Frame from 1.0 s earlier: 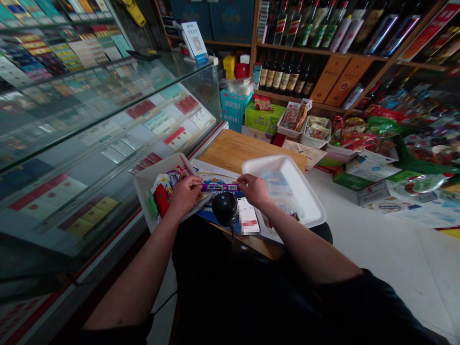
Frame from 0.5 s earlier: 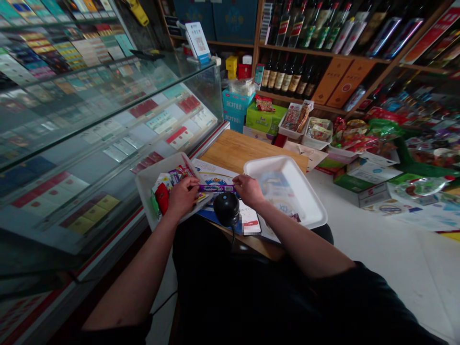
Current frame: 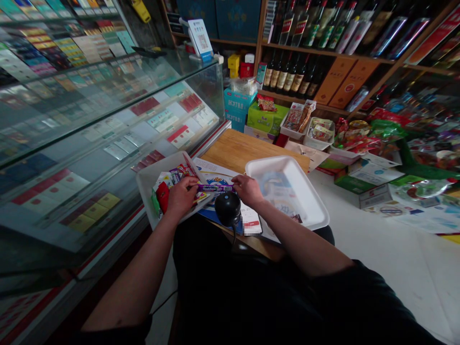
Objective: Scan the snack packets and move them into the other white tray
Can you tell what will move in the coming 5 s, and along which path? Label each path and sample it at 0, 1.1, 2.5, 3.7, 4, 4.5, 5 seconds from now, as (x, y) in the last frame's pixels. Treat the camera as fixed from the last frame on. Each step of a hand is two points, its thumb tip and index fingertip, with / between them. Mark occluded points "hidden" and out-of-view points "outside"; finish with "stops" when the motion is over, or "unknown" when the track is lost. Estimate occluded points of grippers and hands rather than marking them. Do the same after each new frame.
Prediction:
purple candy stick packet: (215, 188) (211, 188) (169, 195) (174, 195) stops
left hand: (197, 186)/(198, 182) (192, 189)/(190, 182) (157, 184)/(157, 179) (222, 212)/(222, 205) (267, 223)/(270, 222) (282, 224)/(281, 224) (282, 223)/(279, 222)
right hand: (237, 185)/(231, 183) (234, 183)/(229, 180) (181, 209)/(179, 209) (240, 207)/(237, 207) (281, 205)/(280, 204) (296, 212)/(295, 208) (296, 213)/(295, 209)

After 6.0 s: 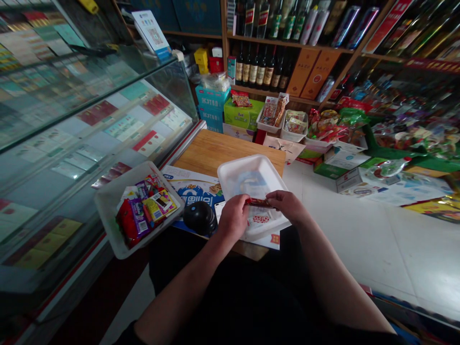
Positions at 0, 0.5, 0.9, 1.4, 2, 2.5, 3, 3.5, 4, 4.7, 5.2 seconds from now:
dark red snack stick packet: (259, 202) (249, 196) (245, 194) (229, 191) (210, 187) (201, 190) (200, 195) (199, 195) (188, 194) (148, 209) (120, 223)
left hand: (245, 205)/(251, 198) (236, 199)/(237, 202) (227, 199)/(229, 198) (209, 194)/(215, 188) (189, 192)/(193, 187) (182, 196)/(186, 189) (181, 201)/(185, 193) (180, 203)/(184, 195) (167, 201)/(169, 194) (120, 212)/(123, 204) (96, 219)/(100, 211)
right hand: (269, 201)/(266, 199) (268, 199)/(263, 193) (262, 194)/(260, 189) (247, 190)/(246, 187) (228, 183)/(227, 179) (221, 185)/(218, 182) (218, 188)/(214, 185) (216, 188)/(212, 186) (207, 190)/(202, 187) (164, 211)/(158, 210) (133, 240)/(128, 240)

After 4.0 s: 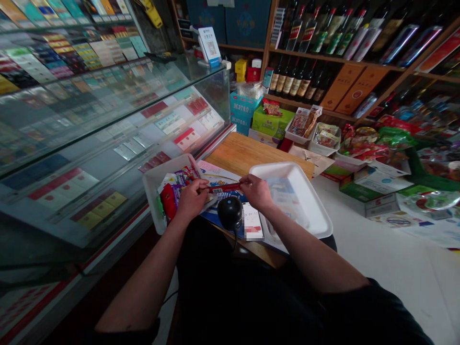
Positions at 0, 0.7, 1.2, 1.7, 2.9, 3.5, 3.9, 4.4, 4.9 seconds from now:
dark red snack stick packet: (224, 187) (192, 193) (168, 202) stops
white snack packet with red pattern: (284, 226) (284, 226) (284, 226) (284, 226) (284, 226) (289, 223) (290, 222) (292, 212) (296, 205)
left hand: (207, 190)/(209, 184) (172, 191)/(173, 185) (152, 193)/(154, 187) (159, 193)/(161, 189) (275, 229)/(275, 230) (285, 229)/(283, 229) (283, 226)/(283, 224) (284, 218)/(284, 217) (289, 209)/(285, 203)
right hand: (244, 185)/(239, 182) (209, 197)/(204, 195) (179, 217)/(176, 217) (177, 228)/(174, 227) (289, 224)/(287, 224) (299, 217)/(296, 214) (299, 214)/(294, 211) (305, 205)/(300, 209) (314, 206)/(311, 208)

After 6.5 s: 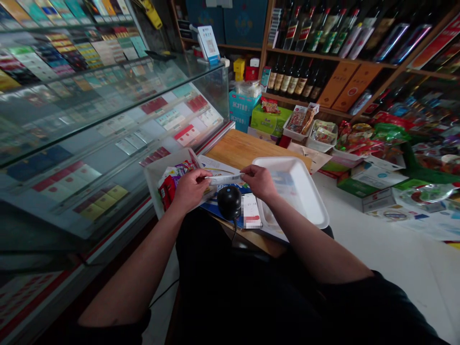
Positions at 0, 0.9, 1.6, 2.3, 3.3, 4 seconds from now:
white snack packet with red pattern: (225, 178) (216, 182) (215, 184) stops
left hand: (210, 180)/(212, 177) (200, 184)/(203, 180) (200, 186)/(202, 182) (202, 187)/(203, 184) (201, 186)/(203, 182) (202, 183)/(203, 183)
right hand: (243, 176)/(241, 174) (233, 178)/(229, 174) (232, 180)/(229, 178) stops

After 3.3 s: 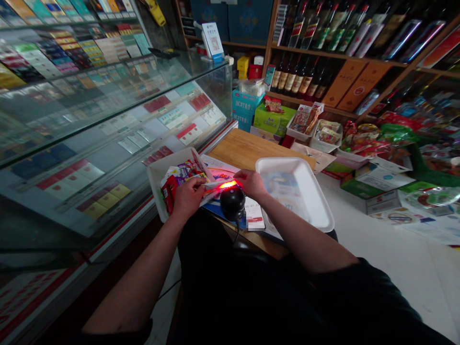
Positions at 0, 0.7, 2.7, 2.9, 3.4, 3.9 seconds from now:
white snack packet with red pattern: (219, 186) (221, 187) (236, 168) (237, 171) (234, 177) (227, 172)
left hand: (204, 186)/(206, 182) (205, 183)/(206, 184) (222, 177)/(223, 173) (221, 179)/(224, 175) (218, 181)/(220, 176) (211, 175)/(212, 172)
right hand: (237, 180)/(234, 179) (237, 181)/(234, 181) (238, 171)/(238, 171) (245, 168)/(246, 166) (249, 172)/(247, 168) (243, 170)/(243, 171)

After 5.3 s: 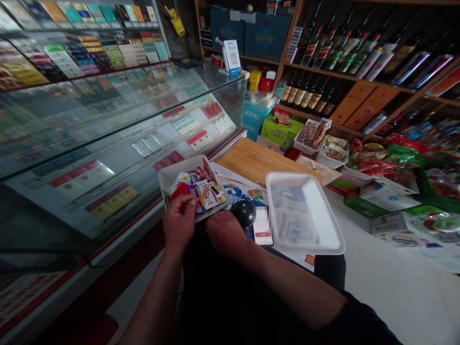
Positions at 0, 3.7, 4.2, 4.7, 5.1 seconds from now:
left hand: (195, 201)/(194, 197) outside/(312, 334) outside/(313, 333) (248, 272)/(251, 272) (170, 247)/(172, 243)

